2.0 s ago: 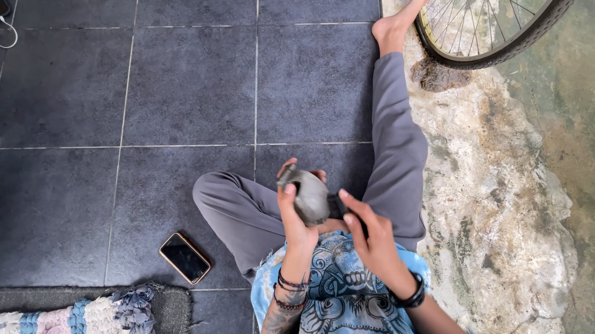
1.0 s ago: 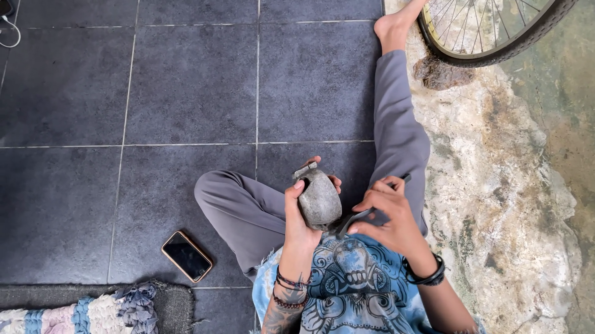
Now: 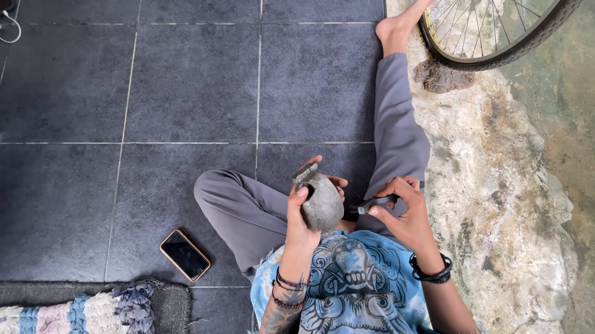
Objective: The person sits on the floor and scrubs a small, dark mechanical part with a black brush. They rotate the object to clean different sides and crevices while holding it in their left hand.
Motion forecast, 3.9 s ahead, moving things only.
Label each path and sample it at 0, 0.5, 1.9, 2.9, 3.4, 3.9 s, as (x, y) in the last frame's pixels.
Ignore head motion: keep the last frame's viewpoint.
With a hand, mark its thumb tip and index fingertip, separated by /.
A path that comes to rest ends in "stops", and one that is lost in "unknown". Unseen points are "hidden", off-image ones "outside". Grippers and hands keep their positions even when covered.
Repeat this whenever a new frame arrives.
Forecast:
black brush: (376, 203) (362, 209) (357, 230) (361, 220) (365, 215) (365, 209)
left hand: (303, 189)/(322, 161) (308, 192)/(305, 169) (319, 192)/(318, 170) (317, 185)/(329, 174) (321, 188)/(335, 179) (326, 189)/(340, 179)
right hand: (365, 210)/(374, 199) (342, 212)/(353, 205) (352, 232)/(352, 210) (355, 223)/(357, 199) (356, 217)/(357, 189) (360, 212)/(361, 184)

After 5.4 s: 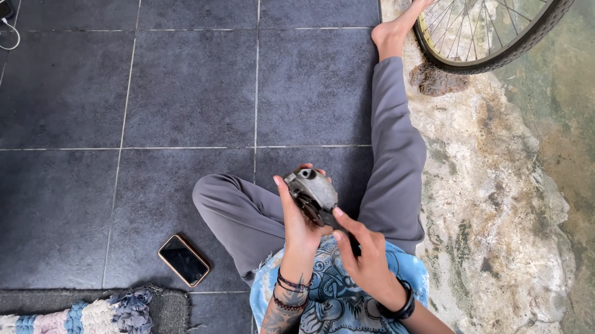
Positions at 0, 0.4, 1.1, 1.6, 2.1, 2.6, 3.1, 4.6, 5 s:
gray metal mechanical part: (311, 195) (309, 191) (306, 192) (309, 190) (304, 188) (307, 189) (301, 194) (321, 206) (323, 207)
black brush: (346, 234) (346, 229) (349, 211) (350, 214) (346, 218) (349, 216) (349, 219) (366, 219) (368, 217)
left hand: (274, 180)/(307, 169) (278, 179)/(308, 167) (303, 188)/(300, 176) (308, 188)/(306, 172) (310, 194)/(290, 174) (315, 192)/(296, 173) (279, 185)/(302, 167) (309, 206)/(314, 185) (315, 211)/(309, 185)
right hand: (336, 235)/(338, 213) (339, 232)/(343, 213) (345, 216)/(351, 194) (346, 221)/(357, 198) (343, 224)/(349, 201) (347, 222)/(352, 200) (348, 229)/(355, 199) (354, 222)/(363, 218) (356, 217)/(369, 220)

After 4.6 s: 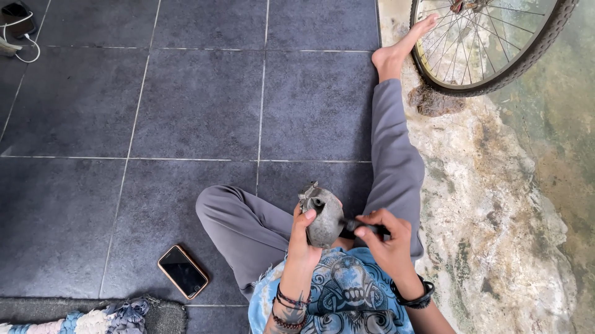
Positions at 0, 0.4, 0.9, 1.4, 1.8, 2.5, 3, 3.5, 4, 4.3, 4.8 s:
gray metal mechanical part: (323, 215) (325, 216) (324, 215) (323, 215) (323, 215) (325, 212) (331, 216) stops
black brush: (366, 228) (368, 225) (366, 234) (377, 209) (381, 210) (369, 217) (373, 234) (379, 220) (379, 235) (381, 227) (375, 238)
left hand: (311, 215)/(316, 195) (317, 220)/(311, 195) (318, 218)/(310, 194) (320, 209)/(305, 190) (320, 208)/(306, 190) (318, 211)/(309, 193) (333, 220)/(322, 189) (331, 227)/(321, 193) (337, 228)/(326, 194) (345, 224)/(330, 194) (338, 228)/(337, 200)
right hand: (354, 231)/(363, 227) (356, 225)/(369, 229) (354, 236)/(365, 233) (355, 209)/(356, 201) (360, 210)/(360, 207) (375, 229)/(369, 206) (364, 242)/(368, 226) (358, 230)/(373, 215) (356, 246)/(371, 230) (361, 234)/(373, 220) (352, 260)/(368, 236)

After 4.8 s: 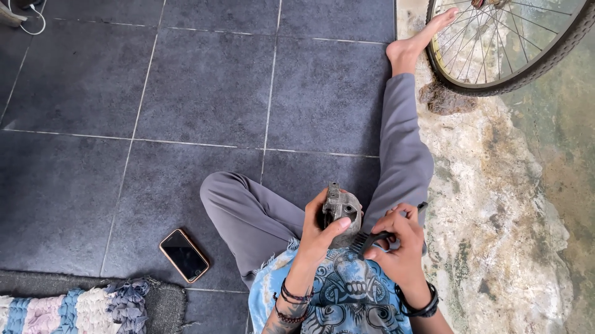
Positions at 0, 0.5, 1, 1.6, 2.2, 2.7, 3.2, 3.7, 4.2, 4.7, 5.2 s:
gray metal mechanical part: (341, 214) (340, 218) (341, 215) (342, 220) (344, 218) (347, 223) (355, 233) stops
black brush: (382, 237) (388, 219) (385, 230) (389, 216) (388, 232) (392, 215) (390, 224) (394, 221) (391, 220) (390, 227) (388, 220)
left hand: (347, 224)/(347, 196) (345, 227)/(346, 200) (353, 224)/(347, 199) (356, 228)/(349, 198) (349, 230)/(334, 195) (358, 240)/(349, 199) (368, 252)/(368, 222) (368, 259)/(371, 234) (360, 255)/(367, 227) (362, 253)/(370, 220) (361, 251)/(372, 226)
right hand: (359, 256)/(375, 235) (370, 221)/(383, 216) (367, 245)/(375, 225) (378, 223)/(383, 208) (367, 252)/(379, 231) (379, 223)/(389, 212) (382, 248)/(383, 218) (382, 252)/(381, 216) (376, 245)/(383, 218) (380, 259)/(385, 226) (374, 238)/(382, 214)

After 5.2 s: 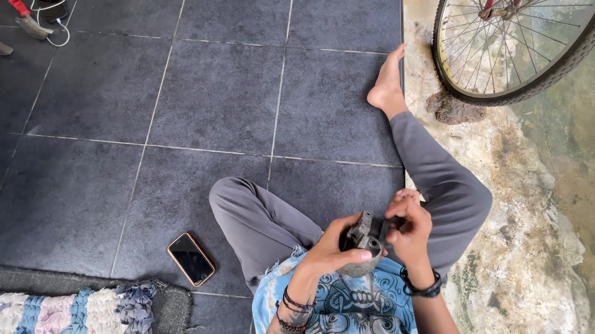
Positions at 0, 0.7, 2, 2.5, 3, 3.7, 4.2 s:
gray metal mechanical part: (362, 241) (346, 208) (346, 215) (341, 212) (347, 215) stops
black brush: (394, 225) (389, 222) (380, 220) (372, 231) (386, 219) (380, 219) (379, 218)
left hand: (366, 255)/(378, 230) (330, 201)/(345, 177) (347, 206)/(345, 189) (342, 202)/(340, 186) (349, 206)/(349, 190) (353, 208)/(350, 193) (354, 208)/(350, 194)
right hand: (379, 242)/(388, 219) (394, 227)/(402, 204) (372, 227)/(382, 202) (364, 236)/(369, 214) (379, 228)/(387, 205) (374, 231)/(376, 211) (372, 228)/(375, 208)

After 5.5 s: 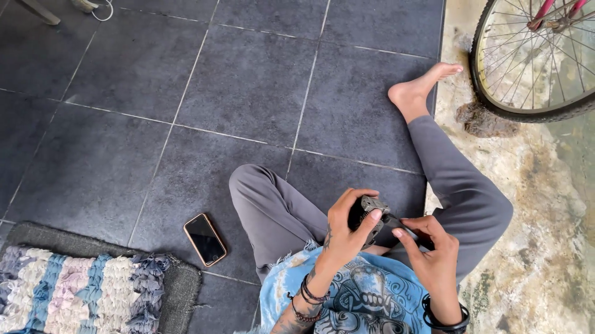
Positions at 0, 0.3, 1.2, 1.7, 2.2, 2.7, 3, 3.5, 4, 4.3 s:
black brush: (409, 233) (417, 230) (439, 221) (451, 224) (448, 227) (448, 232) (447, 234) (442, 234) (437, 232) (423, 240)
right hand: (397, 232)/(405, 226) (404, 231)/(415, 224) (408, 231)/(415, 230) (409, 230)/(415, 230) (409, 228)/(415, 225) (410, 231)/(415, 228) (408, 232)/(413, 229) (406, 239)/(414, 233) (402, 237)/(410, 229) (390, 240)/(397, 233)

